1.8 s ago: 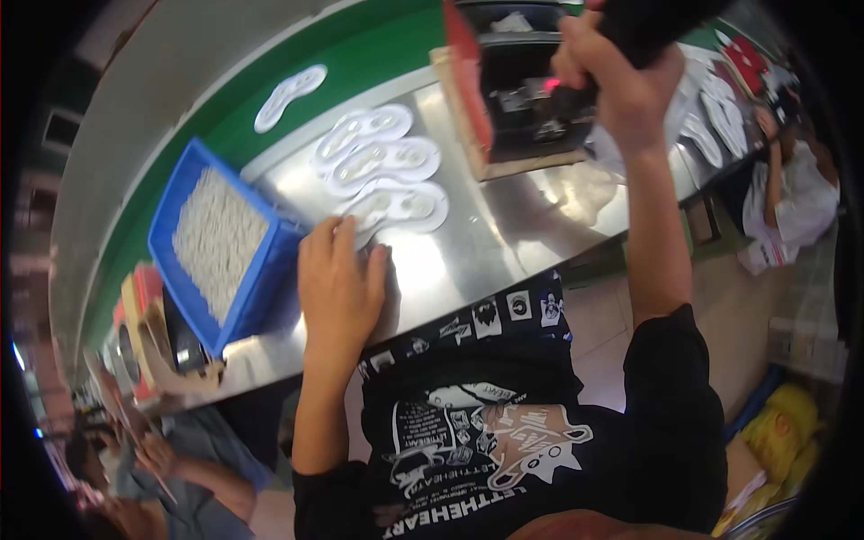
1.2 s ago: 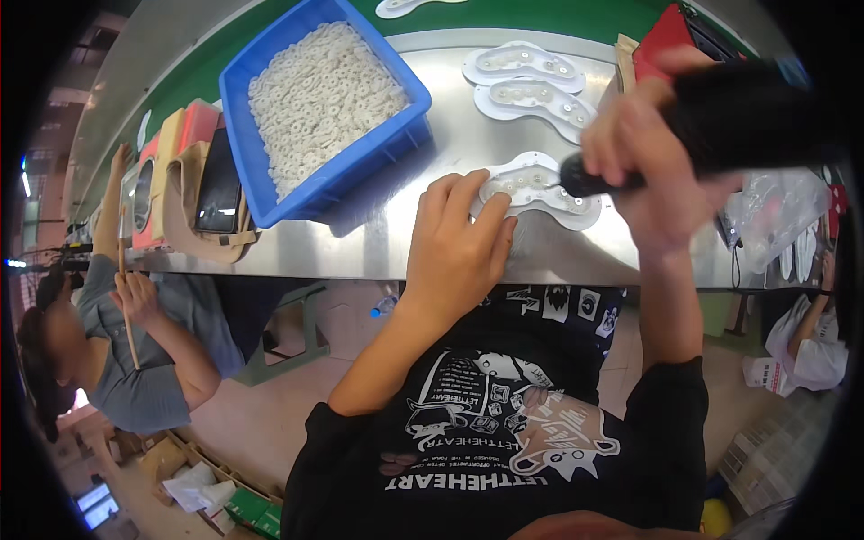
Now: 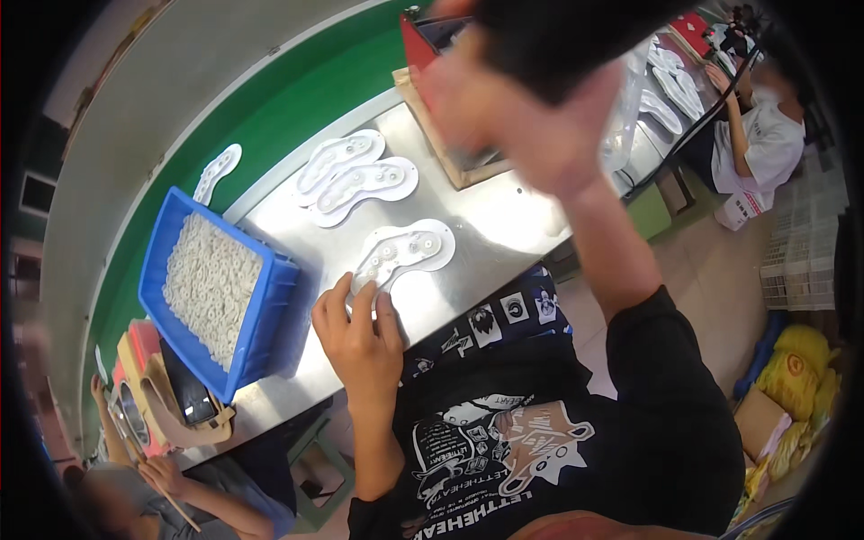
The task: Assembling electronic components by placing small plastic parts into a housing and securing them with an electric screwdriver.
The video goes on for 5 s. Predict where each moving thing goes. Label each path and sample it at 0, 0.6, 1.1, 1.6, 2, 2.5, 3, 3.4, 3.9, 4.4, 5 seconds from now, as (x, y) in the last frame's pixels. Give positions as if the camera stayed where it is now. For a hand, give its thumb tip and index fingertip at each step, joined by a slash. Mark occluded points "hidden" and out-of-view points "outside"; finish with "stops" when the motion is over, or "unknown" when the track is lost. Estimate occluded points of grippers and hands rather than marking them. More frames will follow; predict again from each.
black electric screwdriver: (560, 34) (541, 36) (397, 150) (329, 185) (337, 176) (605, 55) (553, 20) (606, 40) (639, 77) (624, 82) (316, 76)
white curved plastic housing: (402, 252) (400, 254) (370, 274) (344, 298) (371, 284) (402, 241) (262, 123) (204, 169) stops
white curved plastic housing: hidden hidden hidden hidden hidden (376, 44) (376, 44) (376, 44) (330, 63) (394, 230) (406, 234)
left hand: (380, 299)/(370, 286) (370, 301)/(362, 289) (373, 300)/(354, 284) (378, 305)/(353, 287) (392, 292)/(360, 273) (370, 275)/(337, 259) (258, 140)/(248, 136) (323, 92)/(307, 90) (329, 84)/(313, 86) (376, 256)/(353, 242) (376, 224)/(333, 206)
right hand: (426, 82)/(430, 33) (479, 28)/(492, 9) (341, 206)/(320, 144) (307, 232)/(282, 192) (306, 277)/(301, 239) (514, 18)/outside (494, 25)/(507, 3) (534, 55)/(537, 8) (578, 86)/(582, 27) (567, 85)/(567, 19) (272, 96)/(278, 68)

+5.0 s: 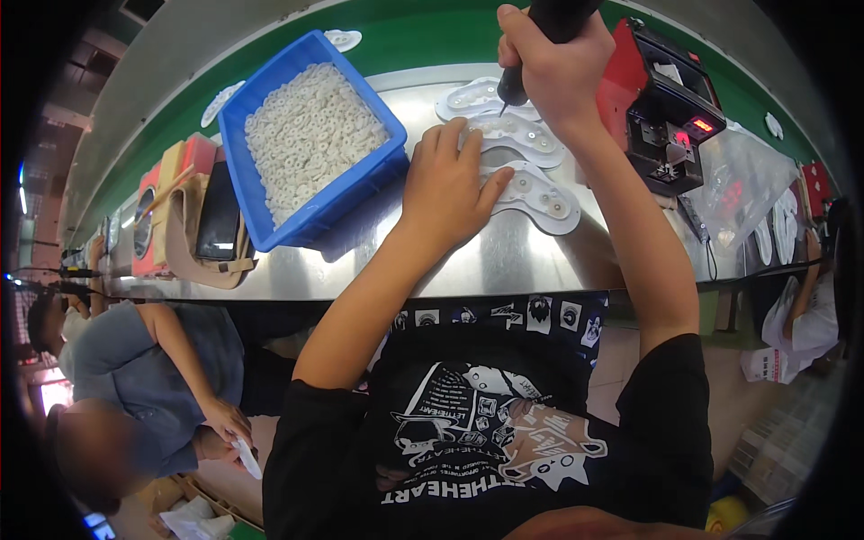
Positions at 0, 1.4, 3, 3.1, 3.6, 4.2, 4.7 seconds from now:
black electric screwdriver: (553, 20) (743, 136) (512, 53) (517, 46) (745, 127) (736, 143) (767, 147)
white curved plastic housing: (510, 136) (506, 135) (519, 151) (521, 150) (530, 148) (535, 163) (535, 163)
white curved plastic housing: (479, 99) (479, 99) (479, 99) (479, 99) (479, 99) (497, 111) (510, 121)
right hand: (504, 7)/outside (751, 69)/(763, 55) (471, 45)/(488, 24) (466, 50)/(485, 24) (736, 61)/(752, 41) (747, 99)/(754, 82) (754, 120)/(766, 80)

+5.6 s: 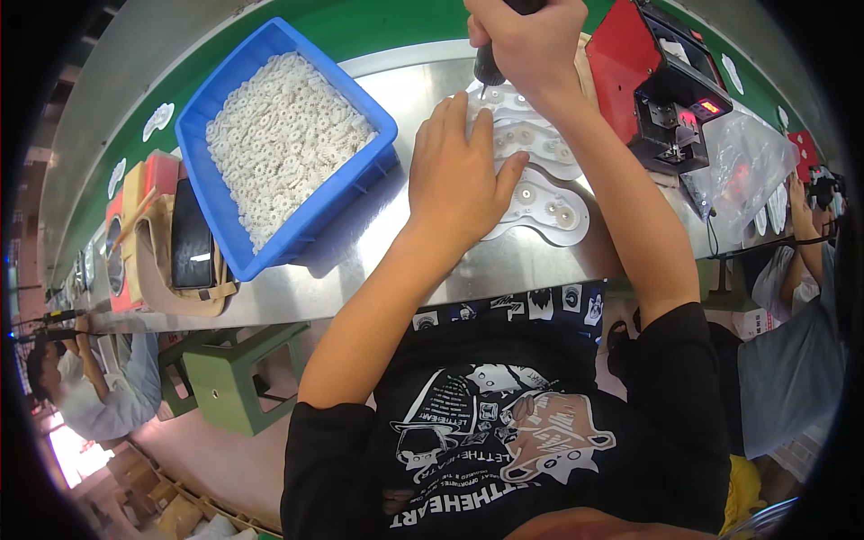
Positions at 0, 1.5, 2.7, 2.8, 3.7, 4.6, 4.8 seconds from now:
black electric screwdriver: (510, 20) (790, 147) (498, 12) (504, 12) hidden (781, 119) (677, 14)
white curved plastic housing: (497, 99) (468, 101) (474, 119) (478, 116) (475, 115) (448, 111) (468, 118)
left hand: (520, 157)/(483, 113) (505, 153)/(477, 113) (512, 159)/(486, 120) (513, 159)/(486, 119) (506, 164)/(482, 121) (483, 163)/(466, 120) (503, 166)/(485, 124)
right hand: outside (760, 116)/(773, 91) outside outside unknown

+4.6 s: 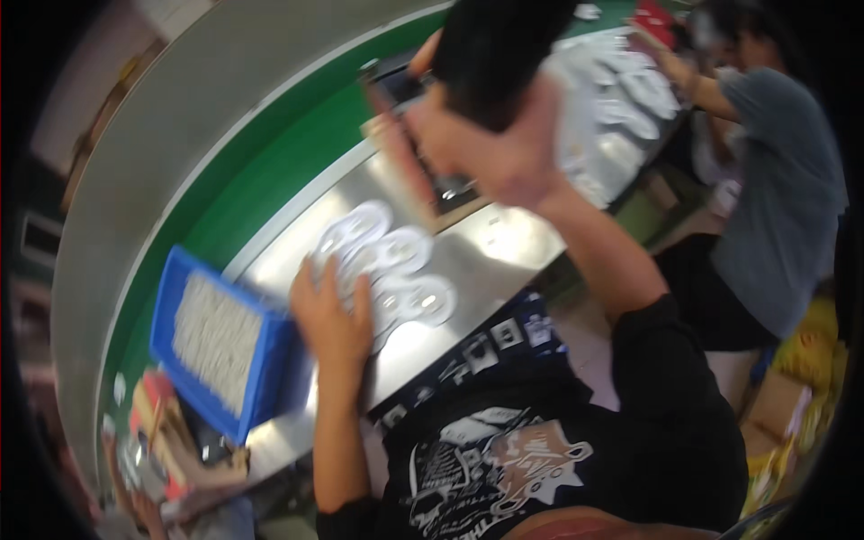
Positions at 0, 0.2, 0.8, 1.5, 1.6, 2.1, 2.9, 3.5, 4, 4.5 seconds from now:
black electric screwdriver: (493, 61) (330, 108) (267, 167) (262, 183) (254, 189) (520, 238) (598, 244) (585, 232) (585, 233) (571, 234)
white curved plastic housing: (387, 256) (387, 256) (387, 256) (387, 256) (387, 256) (380, 260) (192, 241) stops
white curved plastic housing: (351, 232) (344, 241) (309, 271) (314, 274) (328, 269) (345, 242) (182, 235) stops
left hand: (360, 283)/(331, 260) (375, 277)/(345, 254) (374, 274)/(342, 254) (375, 275)/(344, 255) (376, 275)/(347, 254) (366, 277)/(337, 256) (349, 236)/(334, 208) (240, 326)/(220, 304) (244, 335)/(242, 330) (242, 334)/(234, 326)
right hand: (402, 121)/(406, 73) (294, 176)/(303, 134) (255, 209)/(254, 180) (258, 231)/(255, 201) (255, 235)/(246, 203) (465, 276)/(460, 224) (551, 263)/(554, 230) (566, 234)/(570, 202) (577, 217)/(584, 184) (596, 232)/(623, 215)

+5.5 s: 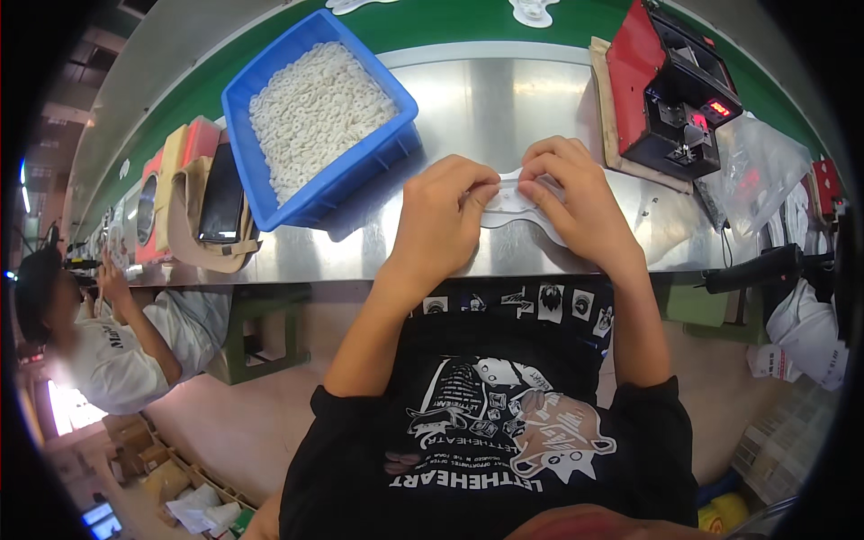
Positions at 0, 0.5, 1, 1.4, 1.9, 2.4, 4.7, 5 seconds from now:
black electric screwdriver: (759, 271) (759, 271) (759, 271) (753, 285) (829, 198) (785, 128) (756, 168) (636, 109)
white curved plastic housing: (514, 201) (518, 206) (528, 202) (520, 219) (535, 216) (534, 216) (555, 193) (530, 199)
left hand: (492, 188)/(492, 182) (501, 196)/(500, 190) (493, 192)/(492, 177) (500, 240)/(498, 191) (514, 237)/(514, 186) (514, 236)/(510, 184) (526, 218)/(516, 182) (524, 219)/(514, 179)
right hand: (529, 188)/(534, 180) (520, 189)/(532, 177) (702, 225)/(717, 207) (718, 281)/(734, 262) (777, 181)/(799, 148) (738, 74)/(758, 71) (694, 151)/(731, 120) (538, 99)/(565, 64)

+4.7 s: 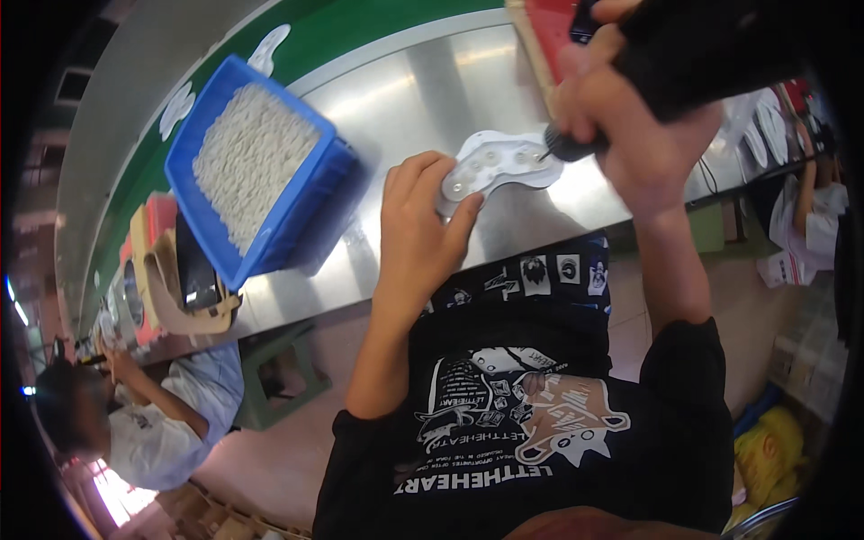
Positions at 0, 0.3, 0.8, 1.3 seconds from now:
black electric screwdriver: (682, 67) (524, 53) (519, 64) (517, 74)
white curved plastic housing: (499, 165) (473, 180) stops
right hand: (607, 76)/(644, 24) (421, 84)/(440, 35) (419, 100)/(439, 52) (426, 140)/(440, 100)

